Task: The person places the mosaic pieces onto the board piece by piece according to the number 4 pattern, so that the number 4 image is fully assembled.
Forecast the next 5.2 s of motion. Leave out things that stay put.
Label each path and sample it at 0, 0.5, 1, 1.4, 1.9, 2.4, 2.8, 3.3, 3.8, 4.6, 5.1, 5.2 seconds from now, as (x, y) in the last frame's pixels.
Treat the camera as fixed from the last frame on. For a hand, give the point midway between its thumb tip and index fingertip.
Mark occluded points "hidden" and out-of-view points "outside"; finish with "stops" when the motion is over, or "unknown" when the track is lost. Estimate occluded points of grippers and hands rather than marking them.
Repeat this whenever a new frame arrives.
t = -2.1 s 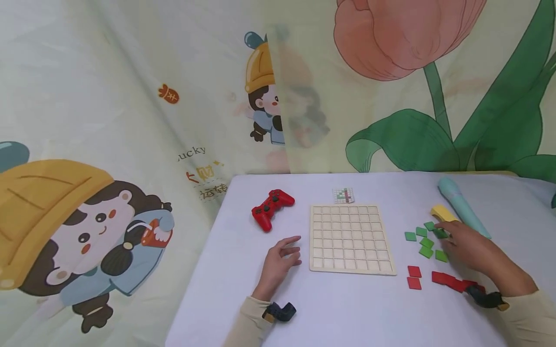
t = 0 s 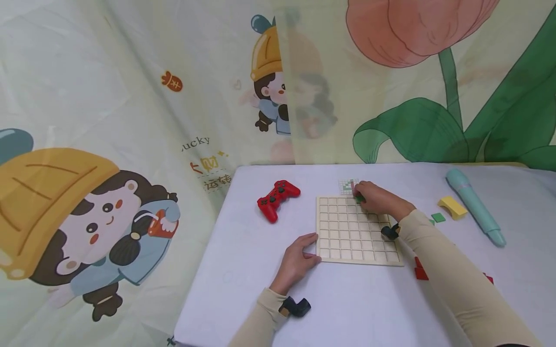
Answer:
green square mosaic tile: (439, 218) (439, 218) (439, 218) (439, 218) (438, 217) (437, 217) (419, 205) (353, 204) (351, 206) stops
right hand: (357, 201) (357, 202) (367, 192) (436, 206) (433, 222) (433, 223) (413, 210) (351, 207) (348, 210) (426, 207) (442, 245) (441, 247)

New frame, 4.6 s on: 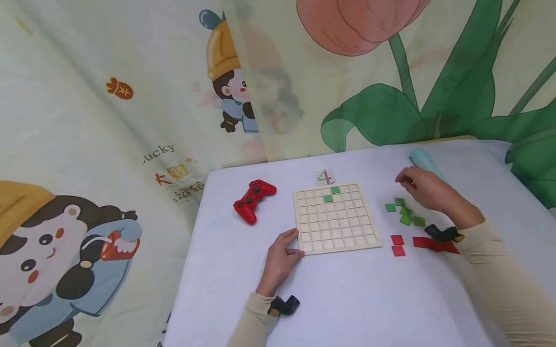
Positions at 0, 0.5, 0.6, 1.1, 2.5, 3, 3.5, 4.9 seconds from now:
light green square mosaic tile: (419, 222) (419, 220) (419, 221) (419, 220) (320, 204) stops
right hand: (396, 187) (413, 221) (413, 222) (415, 226) (317, 210) (313, 210) (342, 204) (402, 228)

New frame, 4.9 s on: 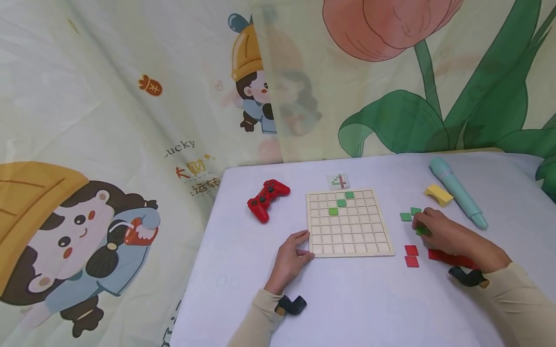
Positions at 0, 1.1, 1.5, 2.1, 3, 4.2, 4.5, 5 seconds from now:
light green square mosaic tile: (421, 229) (329, 215) (323, 219) stops
green square mosaic tile: (406, 217) (406, 217) (406, 217) (406, 217) (406, 217) (405, 214) (404, 215) (378, 209)
right hand: (417, 238) (327, 220) (320, 224) (320, 226) (321, 226) (399, 220) (399, 221) (373, 215)

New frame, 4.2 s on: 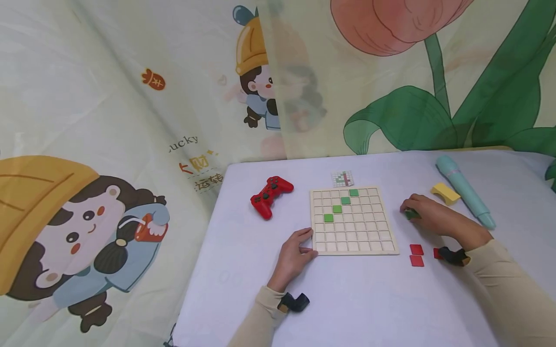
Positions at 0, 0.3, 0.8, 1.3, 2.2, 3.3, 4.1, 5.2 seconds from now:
green square mosaic tile: (410, 213) (410, 213) (383, 207) (334, 218) (327, 226) stops
light green square mosaic tile: (427, 220) (427, 220) (427, 220) (427, 220) (427, 220) (427, 220) (427, 219) (380, 209)
right hand: (404, 219) (404, 220) (378, 214) (332, 224) (325, 231) (414, 209) (425, 225) (376, 216)

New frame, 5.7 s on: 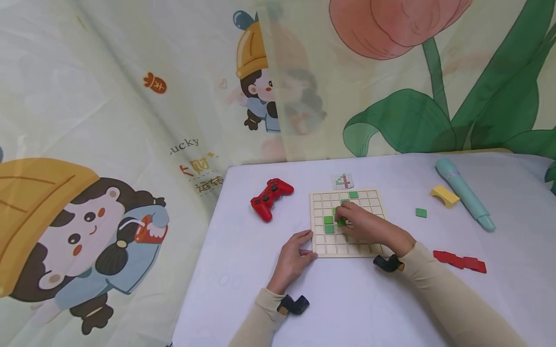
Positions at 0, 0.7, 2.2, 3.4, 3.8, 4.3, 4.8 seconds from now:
green square mosaic tile: (421, 213) (421, 213) (421, 213) (422, 212) (416, 209) (381, 206) (352, 220)
right hand: (338, 228) (335, 230) (361, 216) (417, 217) (410, 212) (378, 211) (348, 224)

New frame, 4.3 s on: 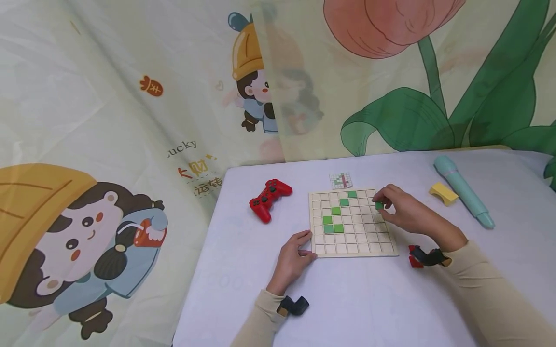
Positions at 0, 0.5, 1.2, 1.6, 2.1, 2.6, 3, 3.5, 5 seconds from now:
green square mosaic tile: (380, 205) (351, 220) (348, 228) stops
red square mosaic tile: (480, 264) (480, 264) (480, 264) (480, 264) (480, 264) (480, 264) (481, 264) (484, 263) (352, 195)
right hand: (376, 210) (347, 224) (344, 231) (345, 232) (409, 212) (474, 254) (478, 267) (483, 267) (351, 199)

